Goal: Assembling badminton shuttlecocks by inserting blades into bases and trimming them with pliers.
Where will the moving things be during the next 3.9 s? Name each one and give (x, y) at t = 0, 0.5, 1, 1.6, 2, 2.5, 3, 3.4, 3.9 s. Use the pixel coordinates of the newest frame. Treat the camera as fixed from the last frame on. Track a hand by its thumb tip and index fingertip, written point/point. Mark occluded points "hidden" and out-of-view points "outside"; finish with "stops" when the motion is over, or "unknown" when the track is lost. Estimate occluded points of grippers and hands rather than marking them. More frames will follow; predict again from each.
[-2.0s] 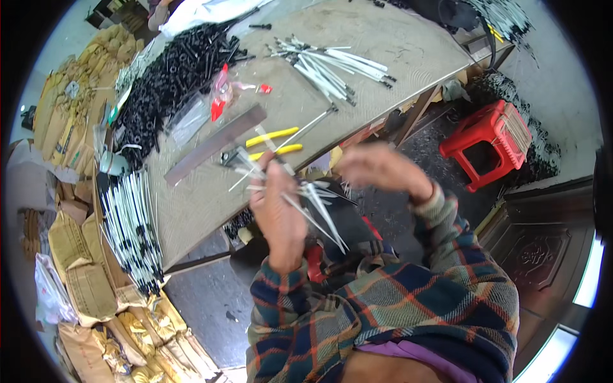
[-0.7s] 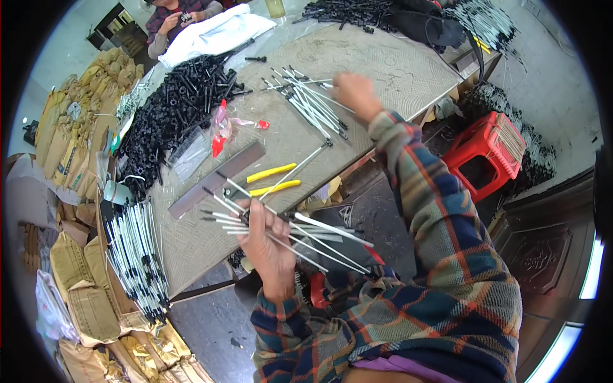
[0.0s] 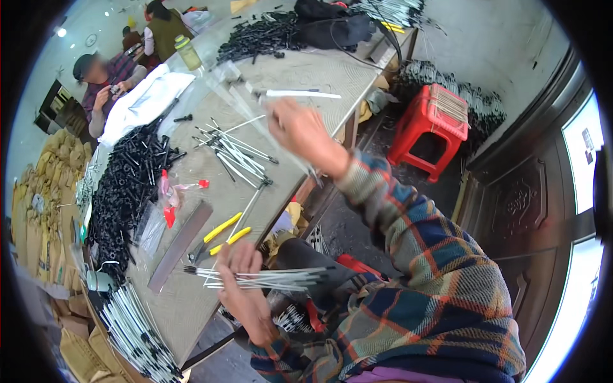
bundle of white ribs with black tips: (251, 279) (223, 280) (228, 330) (262, 267) (252, 253) (258, 276) (269, 277) (255, 277) (250, 278)
white hinged rib with black joints: (273, 101) (248, 250) (229, 310) hidden hidden hidden hidden hidden hidden
white hinged rib with black joints: hidden (229, 163) (245, 147) (310, 112) (284, 205) (268, 214) (284, 206) (333, 192) (237, 258)
left hand: (217, 265)/(227, 246) (212, 261)/(209, 250) (198, 346)/(188, 325) (241, 249)/(249, 234) (225, 237)/(231, 218) (261, 254)/(259, 241) (275, 258)/(272, 245) (244, 259)/(238, 245) (223, 269)/(229, 262)
right hand: (274, 122)/(269, 107) (284, 258)/(265, 253) (231, 137)/(239, 131) (320, 113)/(308, 110) (325, 225)/(316, 221) (300, 251)/(296, 237) (260, 243)/(250, 201) (304, 207)/(293, 195) (243, 239)/(238, 227)

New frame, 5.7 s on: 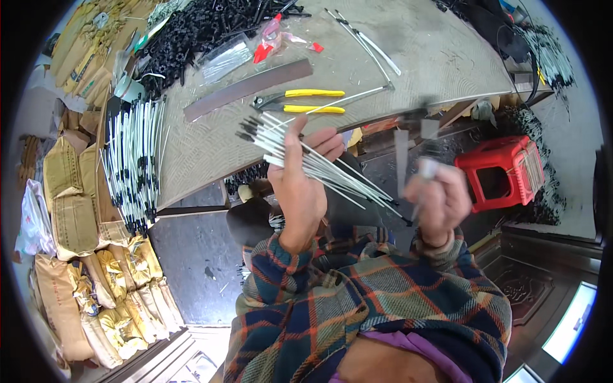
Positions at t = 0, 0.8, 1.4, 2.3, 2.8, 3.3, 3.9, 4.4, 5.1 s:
bundle of white ribs with black tips: (311, 165) (260, 176) (303, 197) (260, 204) (257, 201) (261, 205) (260, 206) (219, 196) (239, 204)
white hinged rib with black joints: (372, 48) (376, 45) (492, 143) hidden hidden hidden hidden hidden hidden
left hand: (286, 136)/(304, 118) (257, 157)/(253, 144) (284, 169)/(300, 158) (269, 198)/(274, 176) (281, 202)/(283, 189) (282, 206)/(285, 194) (279, 217)/(283, 197) (197, 206)/(208, 164) (252, 233)/(260, 211)
right hand: (429, 181)/(423, 165) (380, 46)/(386, 44) (503, 123)/(511, 116) (316, 192)/(308, 169) (263, 198)/(261, 187) (268, 196)/(270, 187) (260, 188)/(237, 136) (289, 225)/(262, 245) (261, 91)/(233, 115)

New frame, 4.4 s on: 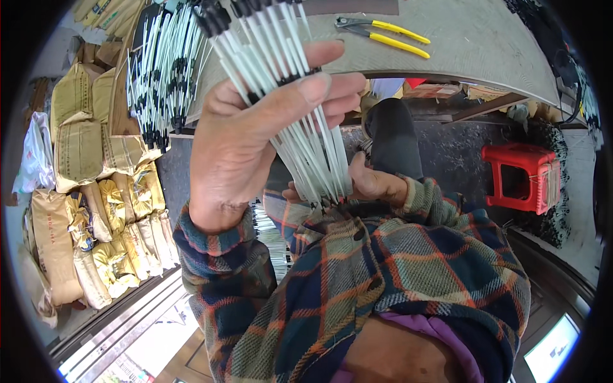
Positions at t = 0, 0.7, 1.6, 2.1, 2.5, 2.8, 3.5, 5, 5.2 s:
bundle of white ribs with black tips: (287, 101) (311, 114) (293, 79) (288, 72) (286, 73) (284, 74) (286, 72) (291, 88) (291, 89)
left hand: (314, 76)/(321, 42) (329, 148)/(348, 123) (314, 96)/(322, 84) (295, 78)/(308, 63) (291, 85)/(289, 70) (285, 83)/(282, 65) (288, 79)/(297, 89) (264, 86)/(279, 72) (265, 86)/(282, 79)
right hand: (347, 157)/(304, 176) (356, 9)/(308, 27) outside (341, 55)/(317, 41) (326, 57)/(307, 41) (323, 57)/(304, 43) (318, 61)/(314, 44) (308, 56)/(292, 51) (310, 55)/(297, 52)

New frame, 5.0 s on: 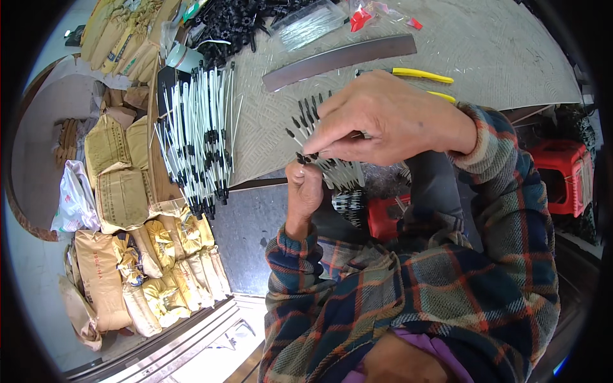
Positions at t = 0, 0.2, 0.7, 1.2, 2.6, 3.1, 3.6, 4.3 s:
bundle of white ribs with black tips: (324, 158) (324, 158) (324, 162) (323, 165) (315, 146) stops
thin metal wire: hidden hidden (309, 159) hidden (318, 136) (318, 141) (318, 146) (313, 148)
thin metal wire: hidden hidden hidden hidden hidden (316, 94) (313, 99) (307, 107)
left hand: (298, 164)/(310, 138) (299, 164)/(314, 145) (307, 161)/(320, 177) (309, 162)/(320, 177) (335, 155)/(340, 138) (338, 155)/(342, 139) (338, 156)/(342, 141) (344, 159)/(347, 143)
right hand: (334, 152)/(318, 149) (336, 146)/(322, 146) (319, 156)/(308, 148) (321, 151)/(305, 145) (295, 22)/(294, 23) (364, 94)/(325, 89) (361, 87)/(328, 88) (318, 107)/(312, 102)

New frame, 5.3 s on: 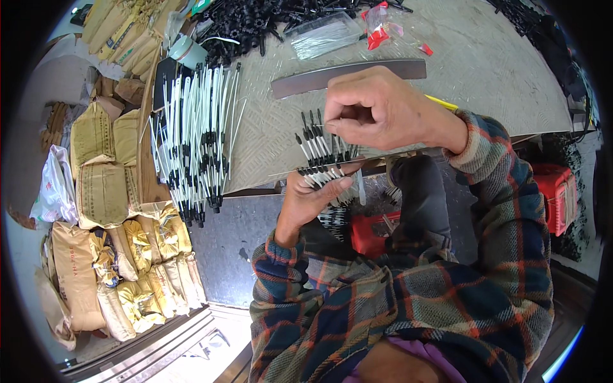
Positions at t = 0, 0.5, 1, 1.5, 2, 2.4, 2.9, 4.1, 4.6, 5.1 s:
bundle of white ribs with black tips: (326, 161) (322, 164) (321, 168) (320, 170) (320, 170) (323, 171) (323, 178) (327, 164) (329, 173) (332, 165)
thin metal wire: (324, 167) (312, 170) (313, 174) (311, 178) (309, 181) (316, 183) (335, 223) (344, 205) (344, 215) (350, 210)
thin metal wire: (328, 125) (312, 132) (305, 142) (298, 147) (303, 149) (300, 146) (305, 186) hidden hidden (354, 199)
left hand: (349, 182)/(351, 164) (347, 184)/(349, 166) (345, 187)/(349, 168) (346, 191)/(352, 172) (343, 193)/(349, 175) (347, 195)/(353, 177) (342, 216)/(352, 203) (325, 188)/(343, 152) (331, 191)/(342, 159) (319, 192)/(344, 147)
right hand: (337, 128)/(344, 122) (324, 134)/(322, 130) (317, 143)/(316, 131) (307, 150)/(305, 137) (318, 154)/(304, 140) (339, 97)/(323, 101) (334, 179)/(306, 159) (317, 137)/(301, 113) (322, 42)/(323, 41) (357, 119)/(347, 117)

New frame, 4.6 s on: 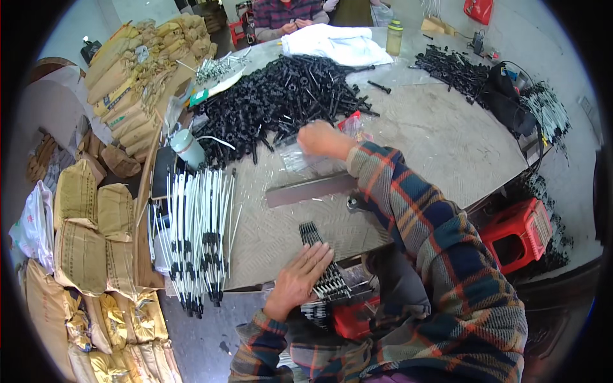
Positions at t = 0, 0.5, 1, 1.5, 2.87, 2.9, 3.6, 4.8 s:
bundle of white ribs with black tips: (321, 263) (323, 257) (321, 262) (321, 262) (321, 259) (322, 259) (325, 260) (397, 283)
thin metal wire: hidden (345, 284) (337, 296) (337, 297) hidden hidden hidden hidden
thin metal wire: hidden hidden (332, 212) (324, 211) (305, 217) (306, 217) (306, 221) hidden
left hand: (323, 279)/(332, 251) (312, 281)/(334, 241) (317, 278)/(332, 244) (320, 269)/(333, 244) (337, 279)/(334, 242) (339, 277)/(334, 241) (342, 273)/(325, 245) (405, 297)/(402, 286)
right hand: (309, 144)/(309, 142) (342, 216)/(334, 214) (352, 212)/(340, 208) (349, 206)/(338, 204) (340, 295)/(330, 278) (336, 289)/(327, 274) (329, 258)/(321, 247) (390, 272)/(384, 265)

